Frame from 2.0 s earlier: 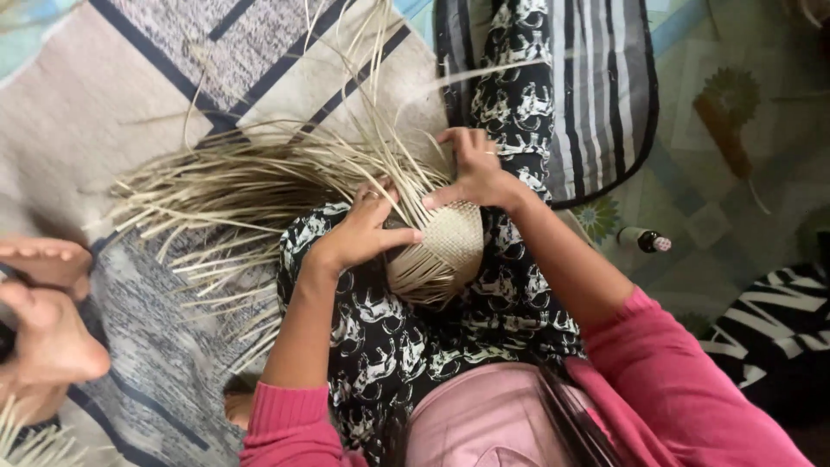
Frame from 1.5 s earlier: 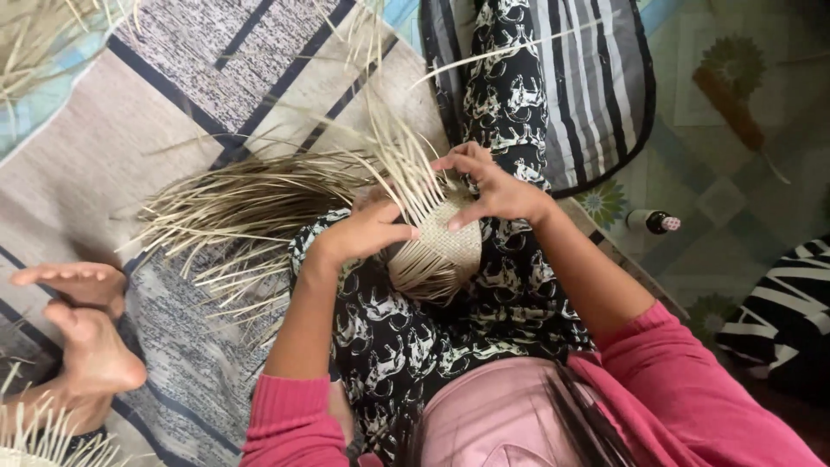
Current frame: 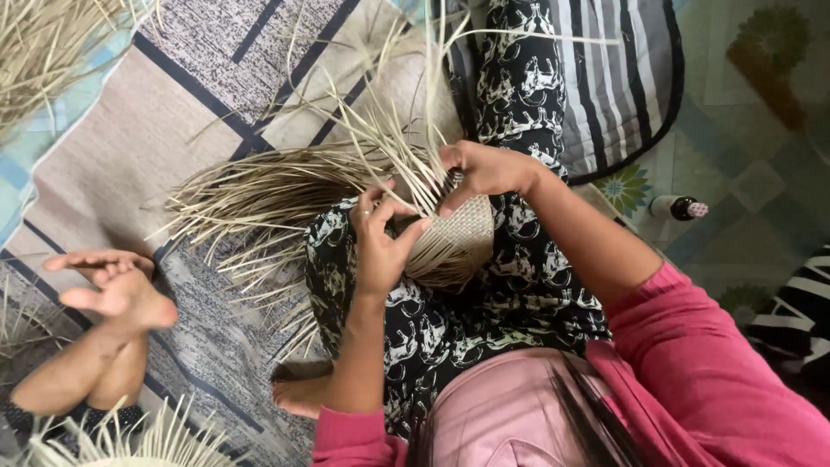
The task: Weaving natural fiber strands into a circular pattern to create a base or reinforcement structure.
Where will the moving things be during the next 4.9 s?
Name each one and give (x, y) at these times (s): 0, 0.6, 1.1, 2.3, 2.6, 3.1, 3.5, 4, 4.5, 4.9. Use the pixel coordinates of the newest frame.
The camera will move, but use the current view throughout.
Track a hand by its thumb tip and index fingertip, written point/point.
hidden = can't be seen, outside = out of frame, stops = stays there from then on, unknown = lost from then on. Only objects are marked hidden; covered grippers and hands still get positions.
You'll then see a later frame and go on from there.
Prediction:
left hand: (431, 223)/(416, 217) (428, 218)/(423, 217) (424, 211)/(417, 215) (429, 213)/(393, 178) (434, 219)/(397, 177) (442, 220)/(406, 175) (434, 207)/(399, 168) (435, 210)/(408, 169) (442, 210)/(414, 169) (434, 207)/(410, 171)
right hand: (443, 223)/(433, 199) (434, 225)/(413, 196) (436, 220)/(426, 208) (486, 218)/(480, 201) (442, 225)/(432, 184) (429, 225)/(429, 212) (449, 212)/(443, 207) (436, 215)/(428, 203) (435, 202)/(426, 190) (446, 224)/(437, 213)

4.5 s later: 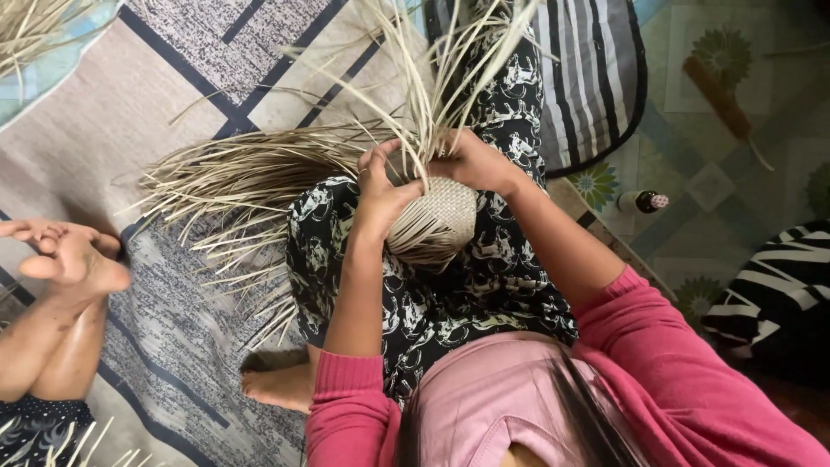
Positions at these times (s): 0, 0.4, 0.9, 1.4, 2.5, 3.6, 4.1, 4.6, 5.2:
partly woven straw piece with long loose strands: (432, 211) (426, 213) (426, 214) (427, 214) (412, 205) (420, 208) (442, 214) (434, 212) (434, 208)
left hand: (430, 184)/(402, 145) (422, 181)/(398, 148) (429, 178)/(411, 176) (432, 181)/(416, 175) (404, 159)/(405, 147) (414, 164)/(409, 164) (442, 168)/(431, 166) (439, 165)/(417, 147) (346, 129)/(337, 128)
right hand: (425, 173)/(416, 160) (436, 192)/(428, 182) (424, 182)/(421, 168) (424, 180)/(416, 171) (425, 170)/(426, 156) (444, 179)/(442, 175) (446, 170)/(446, 162) (437, 207)/(426, 163) (509, 214)/(526, 210)

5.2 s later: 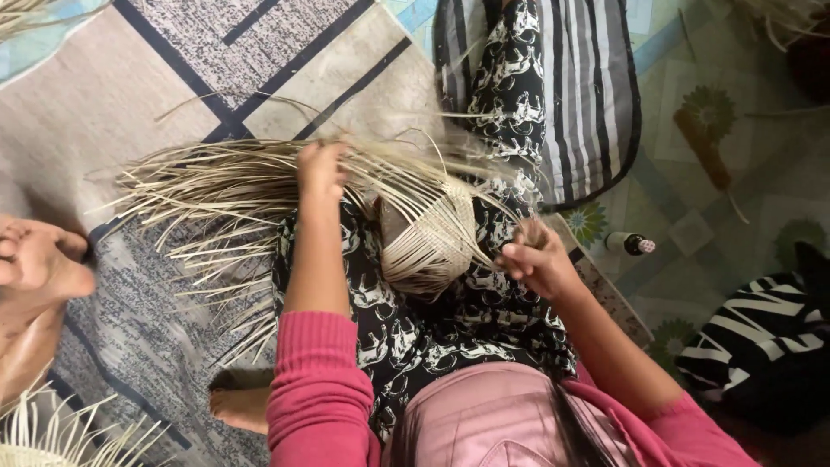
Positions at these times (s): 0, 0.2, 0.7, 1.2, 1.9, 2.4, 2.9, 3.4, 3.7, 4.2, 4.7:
left hand: (342, 143)/(331, 139) (289, 145)/(294, 154) (458, 196)/(448, 178) (471, 234)/(448, 193) (455, 222)/(449, 193) (476, 185)/(477, 176) (456, 193)/(455, 187) (345, 273)/(339, 265) (315, 314)/(314, 303) (406, 218)/(405, 210) (394, 238)/(410, 223)
right hand: (503, 245)/(519, 243) (552, 224)/(573, 208) (457, 185)/(449, 180) (458, 197)/(452, 197) (451, 191)/(451, 193) (433, 107)/(426, 108) (440, 151)/(434, 144) (445, 197)/(444, 188) (442, 208)/(428, 209) (412, 176)/(417, 182) (445, 164)/(449, 135)

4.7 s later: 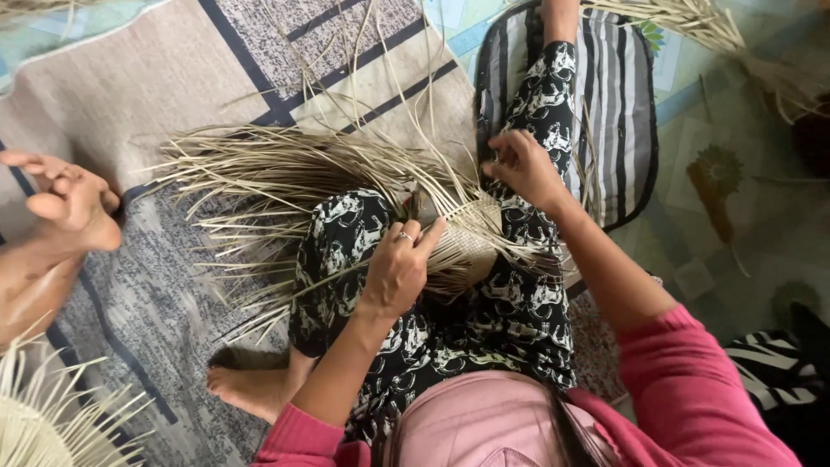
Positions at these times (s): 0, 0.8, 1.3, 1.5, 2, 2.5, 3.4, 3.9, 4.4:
partly woven straw piece with long loose strands: (455, 236) (453, 243) (445, 247) (445, 254) (441, 262) (447, 268) (441, 249) (458, 230) (455, 228)
left hand: (425, 235)/(443, 223) (420, 243)/(433, 233) (423, 248)/(416, 248) (423, 250)/(419, 245) (381, 239)/(384, 236) (292, 259)/(291, 259) (442, 220)/(419, 203) (446, 223)/(421, 180) (449, 224)/(420, 178)
right hand: (480, 174)/(488, 147) (451, 235)/(450, 220) (436, 236)/(440, 226) (415, 245)/(413, 226) (411, 265)/(415, 237) (410, 261)/(417, 234) (415, 247)/(431, 196) (469, 82)/(461, 97) unknown

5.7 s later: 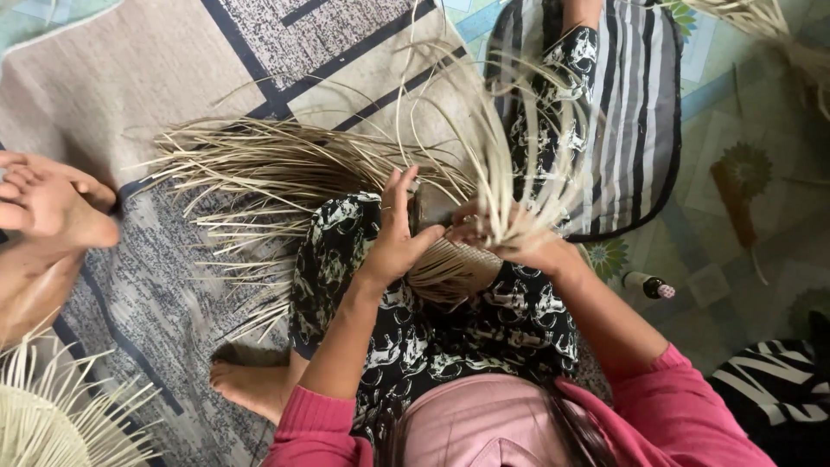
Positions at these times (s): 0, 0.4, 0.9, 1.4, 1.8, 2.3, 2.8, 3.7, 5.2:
left hand: (447, 234)/(418, 166) (452, 235)/(425, 163) (454, 238)/(423, 173) (454, 237)/(429, 175) (457, 238)/(436, 177) (461, 233)/(437, 172) (458, 227)/(432, 173) (449, 225)/(426, 184) (444, 228)/(436, 179)
right hand: (476, 234)/(456, 221) (447, 229)/(444, 210) (463, 225)/(459, 215) (454, 229)/(451, 223) (470, 237)/(463, 221) (471, 228)/(463, 208) (470, 242)/(470, 212) (471, 229)/(469, 226) (460, 232)/(455, 219)

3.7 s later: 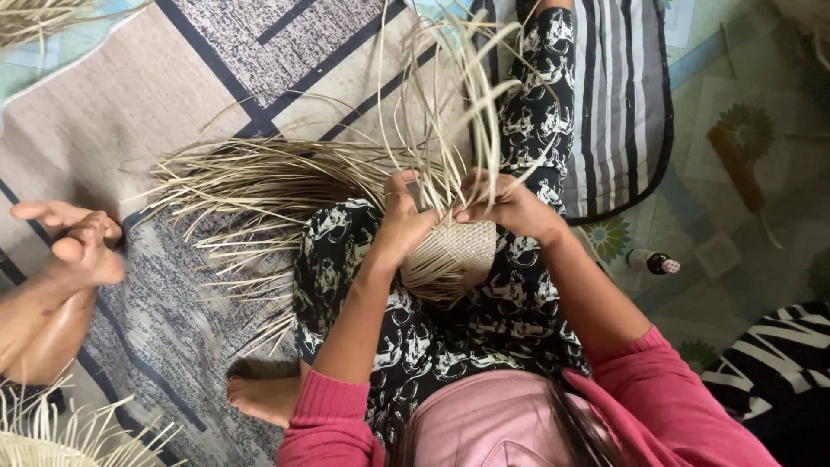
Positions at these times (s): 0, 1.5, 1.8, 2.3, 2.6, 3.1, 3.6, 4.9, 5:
left hand: (445, 217)/(418, 179) (441, 221)/(427, 173) (446, 222)/(435, 183) (443, 215)/(436, 205) (448, 216)/(435, 202) (446, 205)/(424, 194) (436, 201)/(420, 192) (434, 195)/(433, 189) (435, 195)/(436, 191)
right hand: (463, 219)/(462, 216) (455, 223)/(448, 211) (460, 211)/(462, 207) (467, 220)/(458, 209) (453, 203)/(451, 195) (467, 202)/(457, 194) (465, 212)/(466, 208) (463, 196)/(461, 191) (468, 203)/(463, 196)

